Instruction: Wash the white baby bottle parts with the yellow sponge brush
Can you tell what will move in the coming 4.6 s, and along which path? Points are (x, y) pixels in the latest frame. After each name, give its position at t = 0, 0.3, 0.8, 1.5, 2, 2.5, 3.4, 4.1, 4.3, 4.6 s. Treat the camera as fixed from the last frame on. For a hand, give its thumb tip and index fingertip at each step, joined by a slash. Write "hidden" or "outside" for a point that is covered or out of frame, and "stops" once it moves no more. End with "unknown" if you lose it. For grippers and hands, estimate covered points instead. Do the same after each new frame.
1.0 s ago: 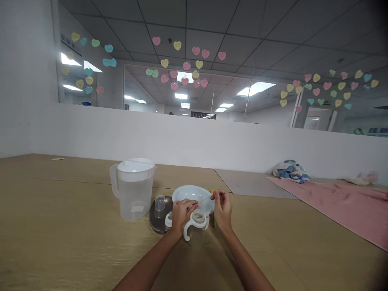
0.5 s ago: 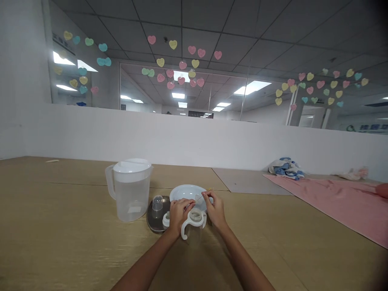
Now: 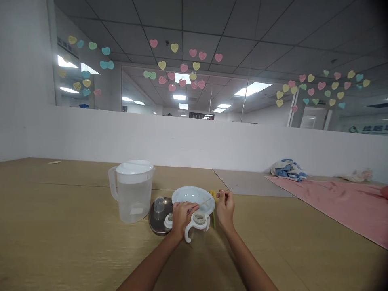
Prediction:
clear bottle nipple with straw: (201, 206) (199, 206) (200, 204) (199, 202) (208, 193) (210, 196) (217, 192) (221, 196) (222, 197) (222, 199)
thin wire straw brush: (211, 200) (228, 195) (205, 201) hidden hidden hidden hidden hidden hidden hidden
left hand: (197, 206)/(199, 208) (196, 205)/(199, 209) (195, 204)/(197, 207) (196, 207)/(198, 208) (194, 206)/(195, 201) (191, 201)/(192, 198) (203, 227)/(207, 220) (202, 224)/(202, 217) stops
right hand: (222, 191)/(220, 195) (241, 191)/(239, 194) (212, 198)/(211, 193) (199, 205)/(199, 198) (206, 197)/(207, 189) (210, 203)/(201, 202) (211, 194)/(213, 191) (214, 199)/(216, 197) (215, 201)/(216, 199) (215, 202)/(217, 201)

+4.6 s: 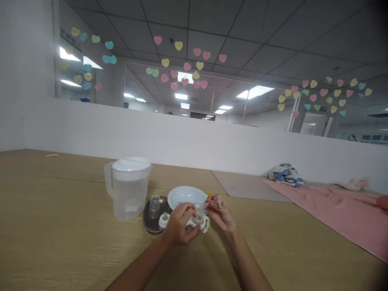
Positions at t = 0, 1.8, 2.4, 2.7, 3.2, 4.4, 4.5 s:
clear bottle nipple with straw: (218, 201) (200, 203) (204, 200) (203, 200) (195, 205) stops
white screw collar ring: (164, 220) hidden hidden (170, 195) (189, 207) (193, 203) (193, 202)
left hand: (197, 225)/(197, 218) (169, 209)/(173, 201) (164, 205)/(164, 192) (164, 197)/(165, 189) (183, 201)/(182, 194) (192, 202)/(192, 198) (191, 201)/(192, 198)
right hand: (211, 204)/(213, 202) (199, 210)/(196, 202) (208, 197)/(202, 197) (205, 196)/(200, 200) (195, 205)/(192, 198) (199, 200)/(196, 197) (200, 199)/(196, 197)

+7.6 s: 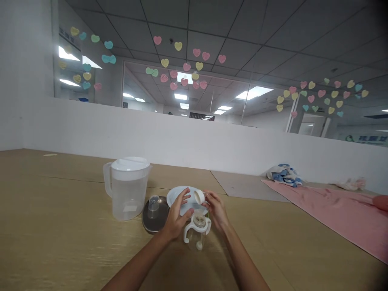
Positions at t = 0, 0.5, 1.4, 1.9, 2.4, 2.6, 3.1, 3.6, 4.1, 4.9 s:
clear bottle nipple with straw: (203, 195) (200, 203) (201, 207) stops
white screw collar ring: (199, 196) (198, 212) (200, 214) stops
left hand: (192, 209)/(189, 190) (200, 228)/(193, 193) (200, 230)/(197, 196) (198, 231)/(197, 211) (198, 230)/(198, 211) (198, 230)/(198, 212) (196, 231)/(197, 204) (195, 230)/(197, 203) (196, 231)/(200, 204) (196, 231)/(198, 201)
right hand: (206, 194)/(204, 192) (200, 201)/(198, 196) (202, 203)/(199, 205) (209, 204)/(205, 202) (209, 198)/(203, 201) (208, 203)/(202, 203) (202, 211)/(204, 192) (205, 211)/(196, 196) (207, 204)/(203, 203) (204, 203)/(200, 202)

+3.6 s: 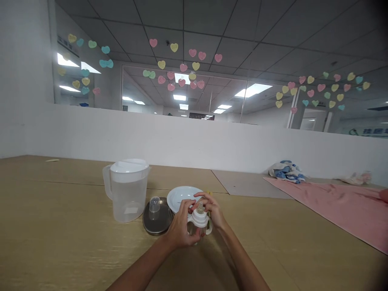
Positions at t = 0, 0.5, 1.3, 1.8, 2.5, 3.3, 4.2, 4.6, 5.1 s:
clear baby bottle with white handles: (198, 229) (199, 227) (198, 227) (195, 225) (196, 226) (195, 224) (195, 224) (196, 224) (192, 223)
clear bottle cap: (155, 205) (155, 205) (155, 205) (155, 205) (155, 205) (155, 205) (158, 200) (159, 197) (195, 201)
left hand: (196, 230)/(197, 203) (197, 231)/(200, 204) (197, 231)/(198, 201) (197, 230)/(198, 200) (195, 228)/(193, 199) (196, 226)/(194, 200) (160, 203)/(158, 188) (162, 196)/(157, 190) (191, 212)/(188, 198)
right hand: (206, 210)/(196, 196) (208, 203)/(204, 203) (204, 202)/(200, 201) (198, 206)/(198, 196) (201, 215)/(194, 198) (191, 212)/(195, 187) (196, 206)/(194, 197) (196, 205)/(194, 198) (193, 210)/(199, 191)

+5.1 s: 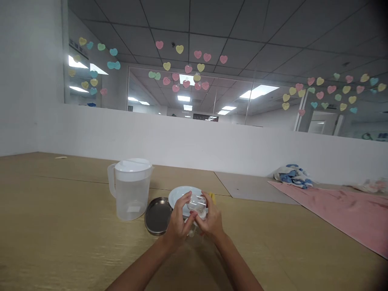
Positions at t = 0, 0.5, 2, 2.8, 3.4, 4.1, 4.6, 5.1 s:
clear bottle cap: (197, 203) (199, 207) (199, 211) (200, 210) (199, 208) (200, 207) (200, 205) (203, 197)
left hand: (192, 213)/(190, 199) (194, 214)/(194, 197) (199, 222)/(196, 201) (197, 222)/(196, 202) (200, 233)/(195, 198) (200, 238)/(197, 198) stops
right hand: (194, 212)/(201, 192) (194, 211)/(199, 201) (197, 212)/(201, 214) (198, 213)/(203, 216) (196, 214)/(200, 214) (199, 211)/(203, 217) (200, 210)/(200, 212) (206, 204)/(202, 202)

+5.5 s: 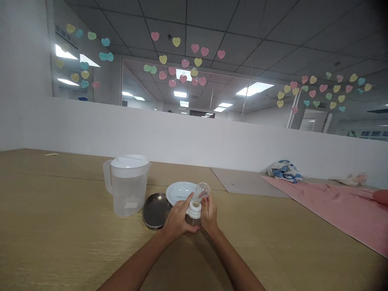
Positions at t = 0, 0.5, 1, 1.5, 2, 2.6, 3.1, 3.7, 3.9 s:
clear bottle cap: (202, 192) (203, 190) (208, 185) (200, 189) (197, 192) hidden hidden hidden hidden
right hand: (204, 198)/(200, 197) (207, 194)/(200, 192) (206, 189)/(212, 185) (201, 195)/(208, 183) (198, 195)/(202, 186) (200, 192)/(197, 203) (203, 192)/(198, 204) (187, 209)/(193, 203) (191, 210)/(191, 202)

